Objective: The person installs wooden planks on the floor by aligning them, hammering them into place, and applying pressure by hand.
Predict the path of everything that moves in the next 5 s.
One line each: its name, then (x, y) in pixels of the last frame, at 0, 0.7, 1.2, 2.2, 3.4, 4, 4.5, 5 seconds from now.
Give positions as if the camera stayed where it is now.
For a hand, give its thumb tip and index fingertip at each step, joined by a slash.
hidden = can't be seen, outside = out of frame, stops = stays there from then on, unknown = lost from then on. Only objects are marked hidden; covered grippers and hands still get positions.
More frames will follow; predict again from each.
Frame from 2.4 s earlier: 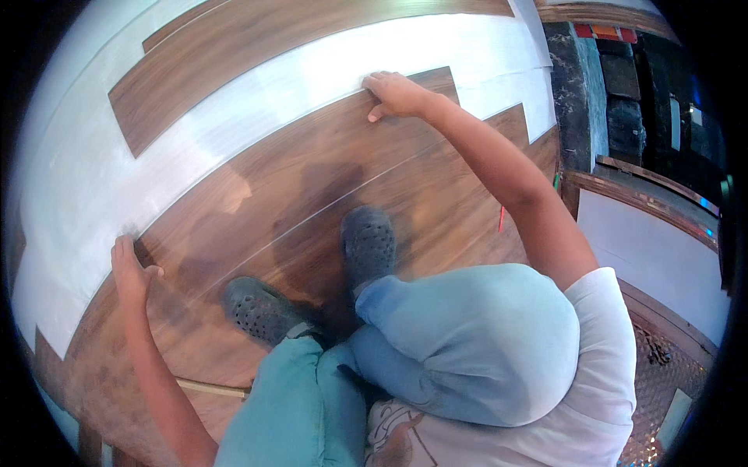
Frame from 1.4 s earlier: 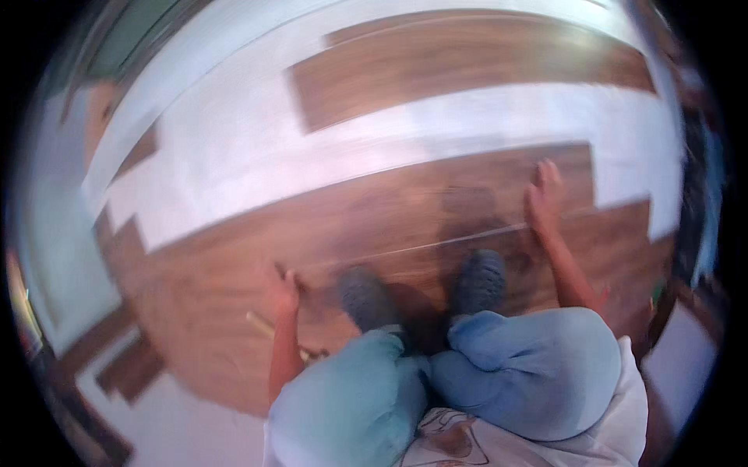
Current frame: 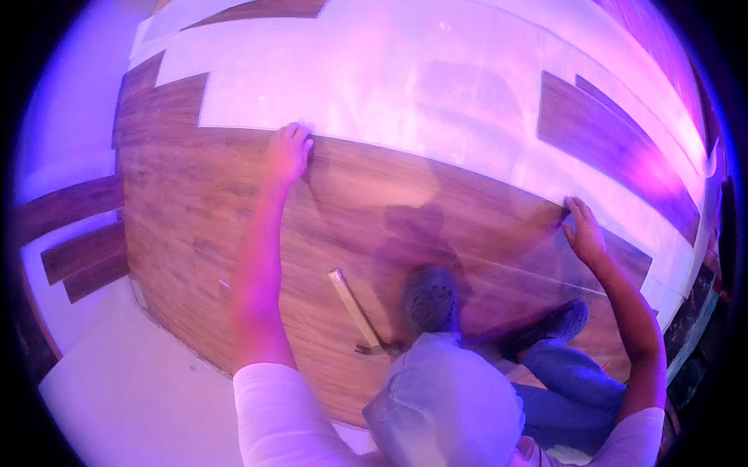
wooden floor plank: (503, 222) (502, 221) (504, 229) (491, 222) (484, 225) (492, 224) stops
left hand: (309, 142)/(305, 131) (322, 130)/(303, 130) (350, 132)/(342, 130) (318, 181)/(290, 168) (304, 207)/(267, 178) (338, 217)/(290, 199) (335, 218)/(287, 200) (356, 224)/(302, 199)
right hand: (568, 226)/(572, 199) (548, 224)/(562, 214) (554, 231)/(568, 217) (555, 210)/(564, 215) (549, 205)/(558, 211) (545, 221)/(557, 207) stops

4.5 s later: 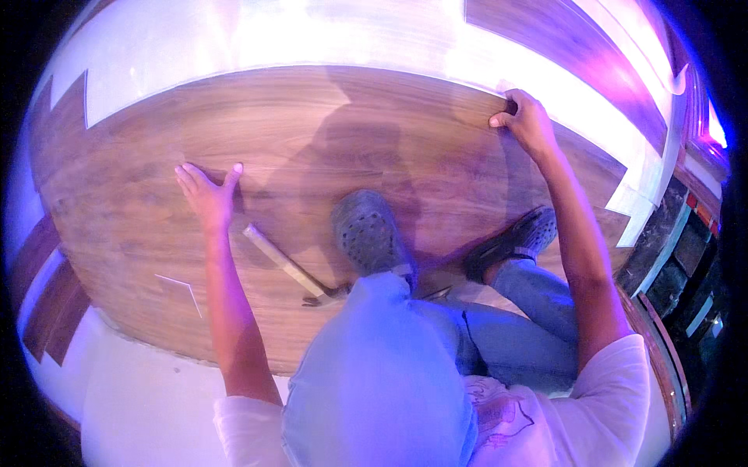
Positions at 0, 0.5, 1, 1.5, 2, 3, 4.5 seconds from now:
wooden floor plank: (435, 131) (433, 126) (441, 134) (462, 142) (475, 154) (426, 135) (437, 126)
claw hammer: (292, 269) (292, 269) (292, 269) (292, 269) (292, 269) (297, 263) (360, 14)
left hand: (239, 166)/(185, 164) (262, 166)/(197, 158) (297, 162)/(240, 129) (348, 158)/(351, 92) (371, 141)/(385, 66) (328, 280)/(301, 275) (262, 117)/(257, 70)
right hand: (494, 118)/(506, 96) (490, 116)/(503, 98) (485, 115)/(499, 98) (490, 130)/(500, 101) (480, 130)/(490, 100) (414, 109)/(411, 97) (390, 30)/(388, 14)

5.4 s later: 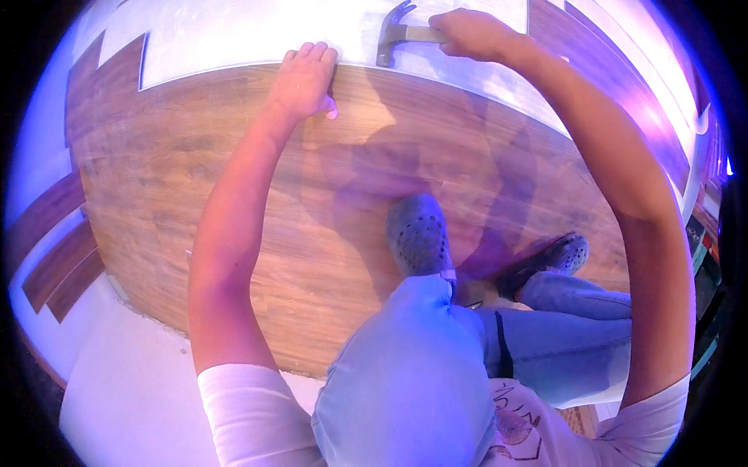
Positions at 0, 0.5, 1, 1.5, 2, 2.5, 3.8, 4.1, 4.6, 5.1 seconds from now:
wooden floor plank: (473, 146) (476, 145) (498, 166) stops
claw hammer: (418, 34) (420, 37) (582, 127) (587, 255) (576, 269) stops
wooden floor plank: (619, 88) (619, 88) (619, 88) (619, 88) (619, 88) (619, 88) (619, 88) (608, 87) (591, 129) (615, 114)
left hand: (329, 107)/(333, 63) (331, 108)/(334, 65) (344, 107)/(326, 63) (313, 96)/(303, 58) (379, 98)/(376, 67) (390, 94)/(379, 70) (489, 49)/(468, 36) (514, 35)/(486, 30) (558, 97)/(544, 91) (250, 17)/(253, 20)
right hand: (447, 41)/(446, 33) (449, 54)/(448, 40) (594, 153)/(600, 141) (568, 259)/(573, 263) (596, 239)/(597, 238) (605, 177)/(612, 171) (588, 166)/(598, 152) (604, 144)/(601, 134) (642, 172)/(653, 163) (640, 149)/(631, 129)

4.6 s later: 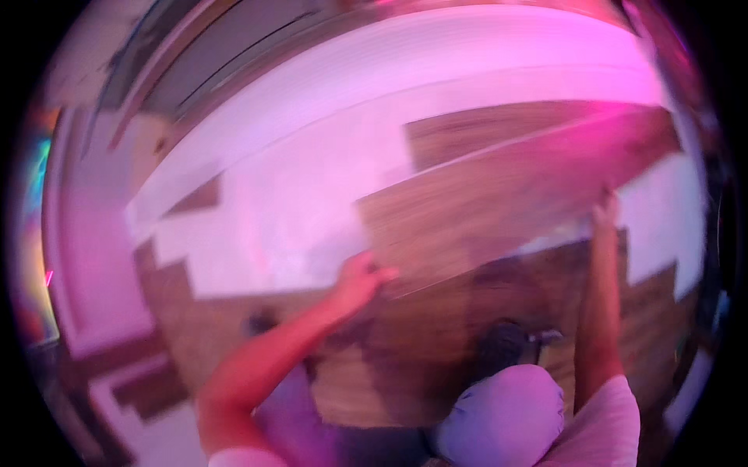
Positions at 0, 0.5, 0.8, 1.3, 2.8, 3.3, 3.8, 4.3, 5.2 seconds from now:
wooden floor plank: (526, 198) (469, 228) (392, 265) (346, 267) (315, 260) (320, 256) (341, 235) (296, 240) (294, 240)
left hand: (394, 268)/(389, 265) (219, 289)/(224, 283) (247, 250)/(246, 227) (252, 255)/(237, 258) (263, 246)/(257, 251) (263, 243)/(259, 247) (214, 256)/(212, 251) (207, 300)/(214, 301) (209, 297)/(215, 298)
right hand: (596, 198)/(603, 175) (471, 273)/(465, 251) (362, 325)/(368, 298) (396, 312)/(394, 300) (425, 150)/(426, 137) (322, 218)/(336, 215) (315, 214)/(340, 212) (297, 204)/(323, 200) (289, 207)/(315, 204)

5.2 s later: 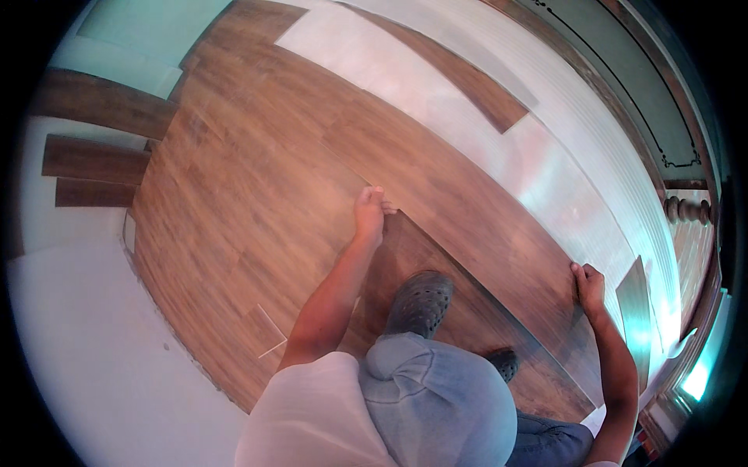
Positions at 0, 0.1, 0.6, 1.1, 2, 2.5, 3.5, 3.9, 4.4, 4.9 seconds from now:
left hand: (380, 185)/(382, 193) (381, 185)/(383, 193) (380, 187)/(383, 194) (378, 188)/(381, 197) (365, 183)/(346, 178) (347, 154)/(321, 144) (348, 169)/(326, 154) (350, 169)/(327, 152) (348, 168)/(327, 151) (340, 161)/(321, 144)
right hand: (575, 263)/(582, 282) (575, 264)/(583, 283) (578, 266)/(586, 284) (580, 270)/(589, 291) (561, 263)/(568, 281) (561, 266)/(568, 282) (573, 270)/(582, 289) (560, 264)/(567, 281) (555, 262)/(561, 274) (542, 281)/(558, 272)

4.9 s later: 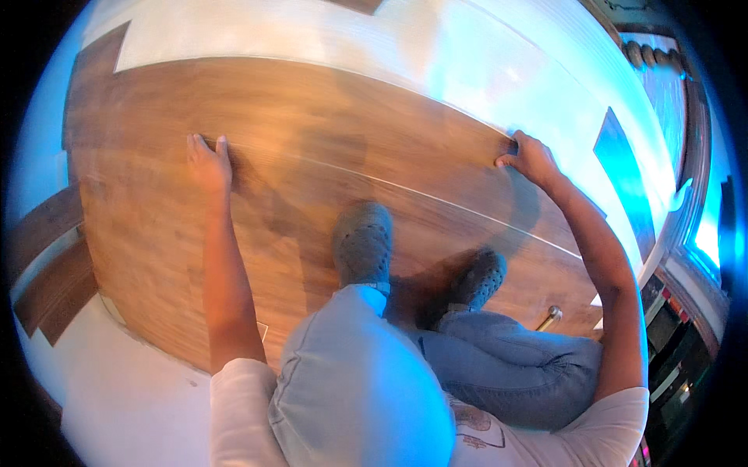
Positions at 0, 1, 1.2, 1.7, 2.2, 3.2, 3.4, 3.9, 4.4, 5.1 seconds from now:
wooden floor plank: (403, 138) (412, 149) (408, 142) (414, 139) (425, 142) (410, 137) (409, 138) (409, 136) (416, 125) (412, 127)
left hand: (219, 139)/(194, 136) (217, 143)/(195, 137) (227, 143)/(201, 139) (238, 142)/(209, 140) (241, 143)/(211, 139) (236, 143)/(206, 138) (238, 143)/(208, 138) (232, 143)/(205, 137) (224, 140)/(201, 135) (220, 135)/(201, 131)
right hand: (497, 163)/(515, 146) (497, 154)/(510, 147) (501, 140)/(517, 149) (522, 149)/(541, 164) (539, 155)/(559, 170) (538, 155)/(558, 172) (539, 154)/(558, 172) (534, 152)/(554, 170) (532, 141)/(550, 159) (529, 143)/(545, 160)

